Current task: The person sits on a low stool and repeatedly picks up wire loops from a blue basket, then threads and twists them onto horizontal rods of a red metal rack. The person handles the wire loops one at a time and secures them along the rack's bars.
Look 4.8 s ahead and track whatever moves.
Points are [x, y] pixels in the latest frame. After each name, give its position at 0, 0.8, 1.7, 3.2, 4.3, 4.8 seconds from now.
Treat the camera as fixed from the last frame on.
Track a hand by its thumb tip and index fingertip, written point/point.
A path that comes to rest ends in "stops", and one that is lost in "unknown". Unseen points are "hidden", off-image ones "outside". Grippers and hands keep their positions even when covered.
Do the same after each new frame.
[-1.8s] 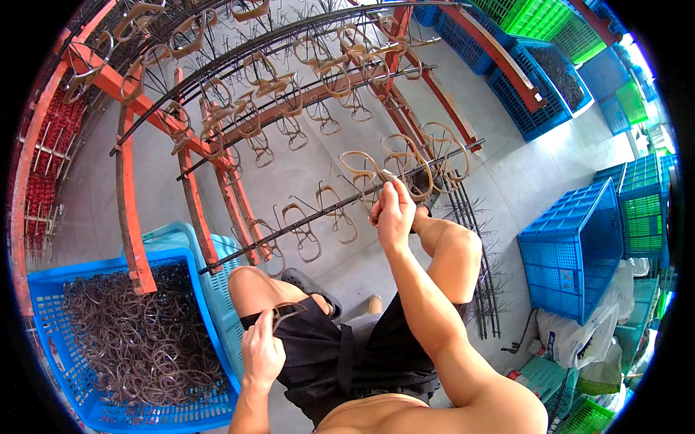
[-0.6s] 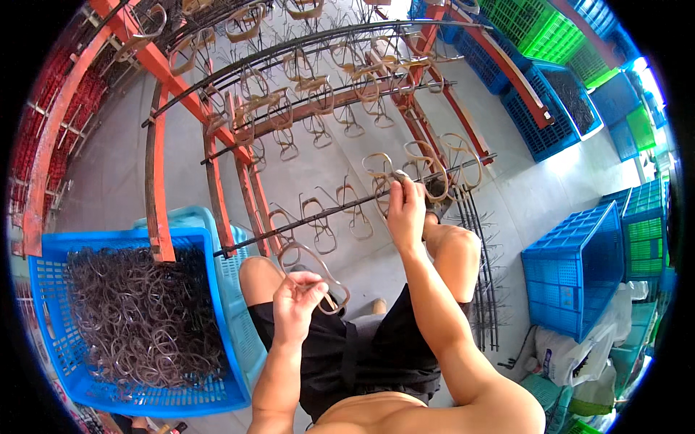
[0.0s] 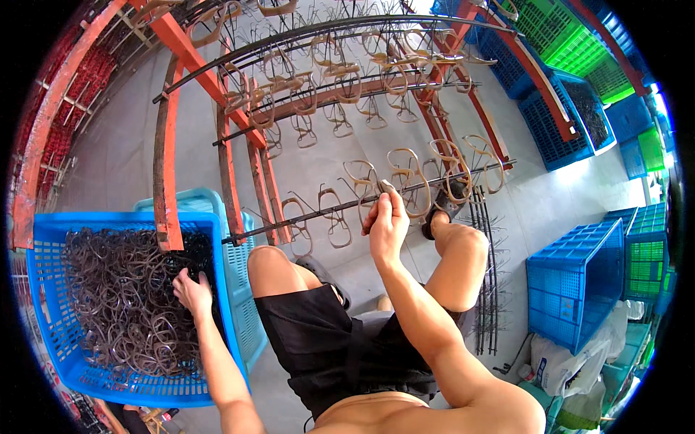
brown eyeglass frame: [364, 190] [348, 193] [360, 192] stops
brown eyeglass frame: hidden [188, 281] [179, 302] [328, 196] [302, 205] [309, 203]
left hand: [200, 274]/[184, 270] [182, 283]/[183, 283] [157, 306]/[170, 304] [198, 294]/[192, 287] [195, 298]/[200, 293] [193, 300]/[201, 296]
right hand: [384, 195]/[376, 197] [356, 196]/[358, 184] [204, 302]/[189, 277] [337, 205]/[334, 205] [314, 203]/[313, 202] [319, 199]/[319, 200]

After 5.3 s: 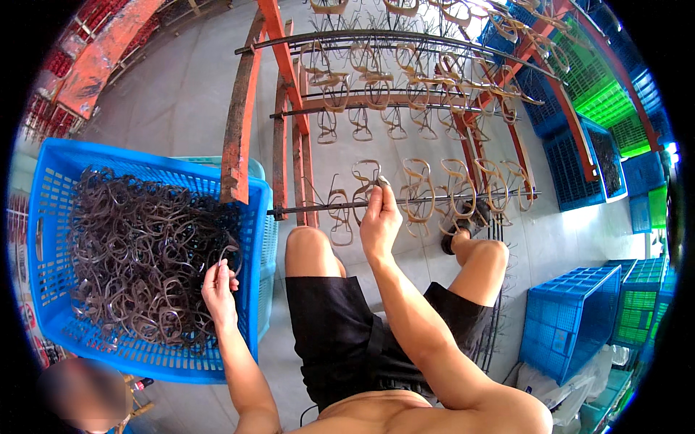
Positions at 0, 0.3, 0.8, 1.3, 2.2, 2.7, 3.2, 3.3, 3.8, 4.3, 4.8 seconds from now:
black metal rod with wire hooks: [408, 201] [408, 201] [408, 201] [408, 201] [408, 201] [408, 201] [422, 200] [421, 201] [419, 201] [422, 212] [399, 170]
brown eyeglass frame: [228, 260] [222, 259] [237, 263] [331, 192] [308, 196] [319, 197] [319, 197] [319, 197] [319, 197] [319, 197] hidden
left hand: [222, 266]/[226, 262] [211, 272]/[218, 269] [240, 273]/[242, 262] [215, 279]/[209, 265] [228, 276]/[232, 278] [248, 242]/[242, 231] [303, 172]/[309, 186] [300, 173]/[305, 189] [292, 208]/[281, 208] [320, 186]/[319, 186] [304, 161]/[302, 154]
right hand: [377, 189]/[374, 188] [370, 208]/[386, 193] [309, 228]/[306, 220] [346, 195]/[338, 205] [318, 198]/[321, 187] [330, 214]/[333, 201] [536, 217]/[538, 211] [527, 208]/[532, 195] [543, 201]/[544, 193] [523, 242]/[525, 238] [480, 180]/[479, 175]

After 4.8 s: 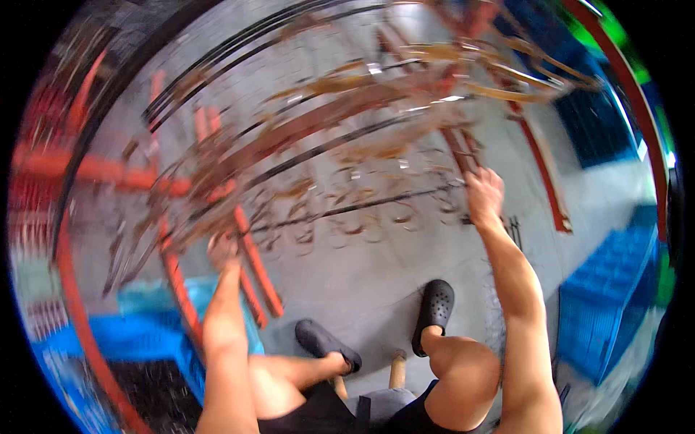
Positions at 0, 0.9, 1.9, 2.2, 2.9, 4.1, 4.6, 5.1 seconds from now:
black metal rod with wire hooks: [353, 207] [334, 168] stops
black metal rod with wire hooks: hidden [526, 304] [521, 303] [555, 321] [435, 313] [374, 272] stops
brown eyeglass frame: hidden hidden hidden hidden hidden [179, 398] outside outside
left hand: [236, 237]/[231, 228] [381, 339]/[369, 334] [348, 364]/[346, 359] [396, 394]/[391, 392] [231, 330]/[243, 340] [180, 392]/[175, 384] outside/[194, 426] outside/[238, 428]
right hand: [473, 184]/[470, 177] [481, 332]/[467, 340] [537, 383]/[525, 392] [544, 425]/[536, 427] [644, 291]/[645, 292] [551, 299]/[560, 284] [194, 406]/[195, 406] outside/[236, 421]

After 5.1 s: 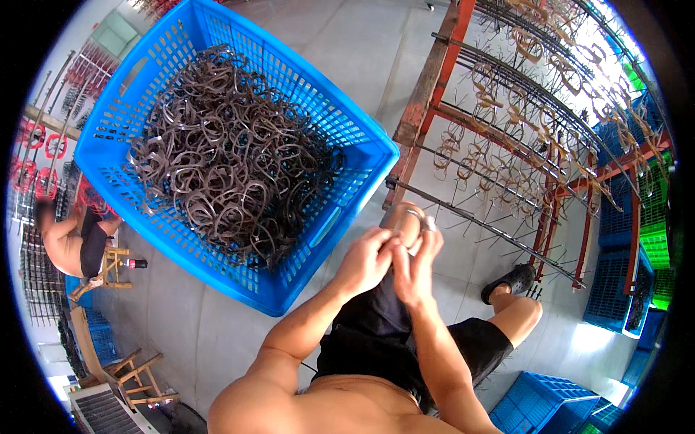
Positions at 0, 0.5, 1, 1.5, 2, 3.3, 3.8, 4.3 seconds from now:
brown eyeglass frame: [406, 230] [586, 289] [576, 277] [569, 271] [567, 269] [586, 275] stops
brown eyeglass frame: hidden hidden hidden hidden [363, 163] [509, 302] [567, 264] [562, 256]
brown eyeglass frame: hidden hidden hidden hidden hidden [503, 267] [500, 282] [478, 269]
brown eyeglass frame: hidden hidden hidden hidden hidden [472, 303] [486, 300] [466, 301]
left hand: [394, 242]/[397, 232] [300, 181]/[288, 165] [292, 177]/[288, 178] [293, 162]/[290, 165] [344, 168]/[344, 166] [502, 281]/[507, 276] [494, 274]/[502, 263] [481, 272]/[485, 254]
right hand: [399, 243]/[428, 219] [591, 292]/[588, 290] [585, 287]/[583, 283] [581, 282]/[579, 276] [579, 278]/[578, 273] [521, 301]/[528, 281] [576, 271]/[571, 267] [570, 267]/[566, 263]

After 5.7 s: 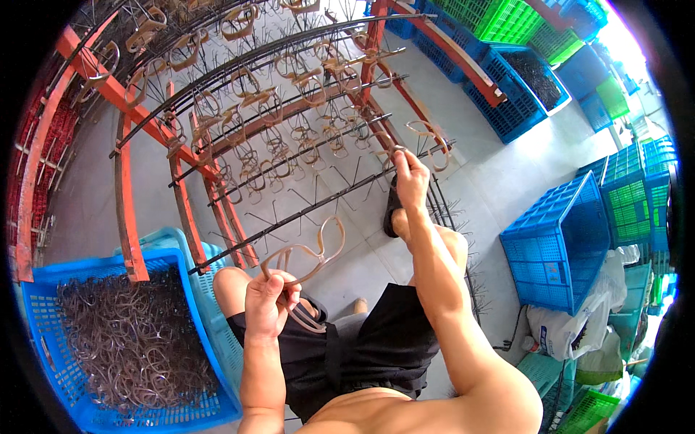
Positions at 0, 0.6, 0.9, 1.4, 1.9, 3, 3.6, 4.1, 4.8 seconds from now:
brown eyeglass frame: [305, 254] [308, 261] [312, 258] [316, 258] [320, 266] [374, 165] [356, 168] [350, 174] [351, 176]
brown eyeglass frame: [305, 316] [308, 321] [310, 319] [314, 319] [313, 328] [328, 298] [310, 288] [301, 286] [269, 283]
left hand: [271, 279]/[288, 281] [279, 281]/[294, 287] [282, 279]/[296, 285] [289, 279]/[300, 285] [293, 284]/[304, 290] [313, 305]/[307, 268] [299, 287]/[305, 282] [290, 289]/[296, 296] [269, 287]/[280, 291]
right hand: [398, 153]/[396, 151] [395, 154]/[393, 153] [396, 155]/[394, 153] [400, 149]/[396, 149] [397, 156]/[404, 149] [383, 169]/[378, 170] [371, 165]/[366, 165] [364, 170]/[363, 171] [356, 183]/[376, 165]

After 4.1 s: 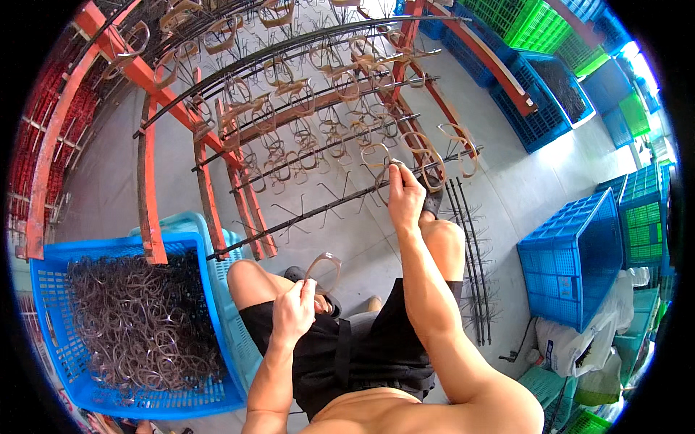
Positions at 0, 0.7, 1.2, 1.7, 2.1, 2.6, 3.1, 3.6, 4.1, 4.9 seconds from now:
brown eyeglass frame: [321, 280] [293, 274] [292, 313] [365, 180] [353, 184] [349, 186] [337, 193] stops
brown eyeglass frame: hidden hidden hidden hidden [175, 288] [194, 301] [188, 296] [184, 287] [267, 279] [305, 204]
brown eyeglass frame: hidden hidden hidden hidden hidden hidden hidden [183, 314] [242, 297] [247, 308]
left hand: [310, 282]/[315, 290] [290, 279]/[300, 284] [288, 306]/[284, 294] [199, 294]/[201, 285] [173, 303]/[173, 301] [190, 304]/[192, 302] [180, 307]/[181, 302] [180, 324]/[181, 313] [249, 325]/[255, 312] [227, 316]/[234, 313]
right hand: [392, 168]/[391, 169] [385, 181]/[405, 164] [304, 300]/[303, 289] [380, 187]/[374, 189] [369, 184]/[363, 189] [368, 189]/[360, 186] [346, 194]/[348, 186] [352, 190]/[351, 188] [295, 273]/[298, 245] [325, 209]/[318, 205]

